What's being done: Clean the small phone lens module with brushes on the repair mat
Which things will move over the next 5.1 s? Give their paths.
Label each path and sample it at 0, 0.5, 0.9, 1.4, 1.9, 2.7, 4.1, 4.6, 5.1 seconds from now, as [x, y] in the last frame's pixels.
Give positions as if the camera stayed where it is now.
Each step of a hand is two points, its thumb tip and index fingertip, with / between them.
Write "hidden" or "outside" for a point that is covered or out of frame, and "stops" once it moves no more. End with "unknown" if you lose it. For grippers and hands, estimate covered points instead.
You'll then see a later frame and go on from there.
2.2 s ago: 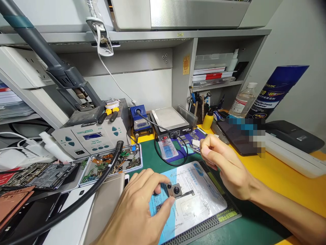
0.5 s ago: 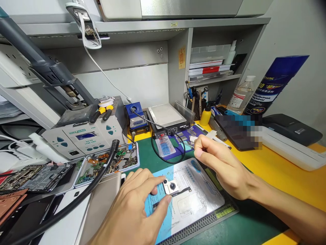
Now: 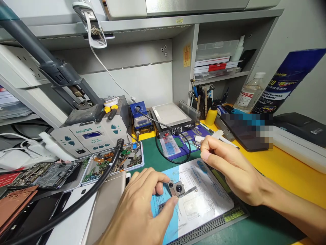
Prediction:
small phone camera lens module with flex cable: [176, 189] [177, 189] [177, 188] [176, 187] [177, 188] [176, 188] [178, 189] [171, 185] [170, 185]
left hand: [167, 194]/[169, 189] [166, 194]/[169, 188] [168, 194]/[170, 185] [168, 194]/[170, 185] [168, 194]/[168, 186] [170, 193]/[168, 184] [174, 196]/[172, 187] [171, 191]/[164, 179] [170, 193]/[163, 179]
right hand: [202, 150]/[211, 163] [201, 151]/[212, 164] [200, 151]/[211, 165] [200, 151]/[210, 165] [200, 152]/[211, 165] [218, 130]/[225, 140] [204, 125]/[202, 121] [191, 160]/[188, 155] [182, 197]/[174, 186]

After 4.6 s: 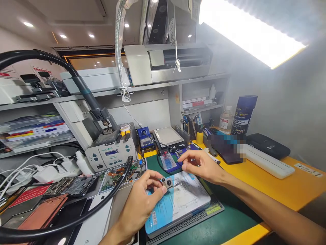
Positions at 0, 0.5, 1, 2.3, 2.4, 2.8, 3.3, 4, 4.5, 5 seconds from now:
small phone camera lens module with flex cable: [167, 182] [166, 182] [167, 180] [170, 191] [170, 192] [174, 194] [172, 190] [172, 194] [172, 194] [183, 224]
left hand: [167, 185]/[163, 180] [166, 185]/[162, 179] [164, 184]/[161, 177] [156, 194]/[165, 194] [156, 196]/[165, 195] [159, 201]/[167, 200] [155, 194]/[165, 188] [164, 202]/[167, 185] [165, 201]/[169, 185] [168, 227]/[173, 231]
right hand: [180, 166]/[179, 164] [174, 189]/[169, 184] [172, 183]/[171, 188] [180, 209]/[172, 185] [181, 207]/[173, 188] [182, 202]/[176, 189] [180, 196]/[175, 185] [182, 199]/[173, 185] [181, 198]/[175, 190] [181, 181]/[180, 185]

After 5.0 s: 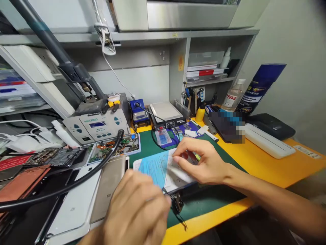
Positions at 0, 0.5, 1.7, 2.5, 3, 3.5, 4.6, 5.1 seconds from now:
small phone camera lens module with flex cable: [177, 203] [183, 208] [172, 156] [172, 162] [168, 164] [169, 168] [170, 173] [172, 176]
left hand: [160, 205]/[165, 210] [169, 211]/[176, 200] [156, 168]/[161, 169] [161, 172]/[166, 163] [157, 173]/[160, 162] [161, 178]/[164, 164] [163, 182]/[166, 171] [164, 185]/[168, 174]
right hand: [177, 159]/[177, 162] [176, 150]/[178, 150] [178, 153]/[177, 156] [178, 158]/[177, 159] [176, 177]/[168, 157] [178, 175]/[168, 165] [179, 181]/[171, 166] [178, 172]/[176, 172]

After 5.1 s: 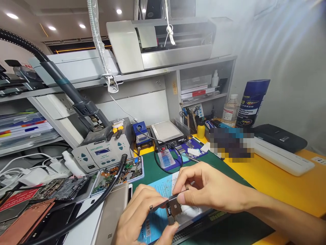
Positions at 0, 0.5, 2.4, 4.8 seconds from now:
small phone camera lens module with flex cable: [174, 208] [175, 212] [152, 183] hidden
left hand: [167, 218]/[169, 205] [169, 222]/[170, 210] [152, 195]/[145, 184] unknown
right hand: [178, 202]/[177, 201] [178, 209]/[173, 210] [209, 130]/[211, 127] [199, 141]/[198, 139]

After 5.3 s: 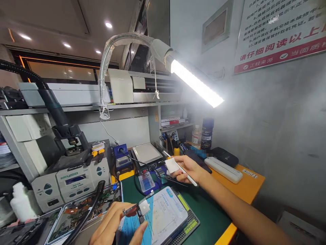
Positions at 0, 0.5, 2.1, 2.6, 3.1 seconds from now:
white toothbrush with gray bristles: [181, 169] [191, 153] [175, 135] [167, 165] [163, 179]
small folded white wipe: [172, 165] [178, 152] [132, 189] stops
right hand: [169, 162]/[164, 163] [176, 152]/[175, 150] [175, 144]/[168, 144] [154, 167]/[159, 171] [149, 182]/[159, 184]

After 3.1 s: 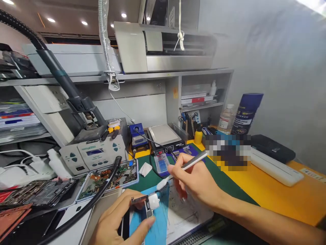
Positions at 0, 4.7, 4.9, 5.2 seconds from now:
white toothbrush with gray bristles: [182, 169] [180, 185] [182, 180] [186, 177]
right hand: [164, 169]/[176, 173] [176, 198]/[175, 195] [175, 193]/[177, 191] [176, 195]/[176, 194]

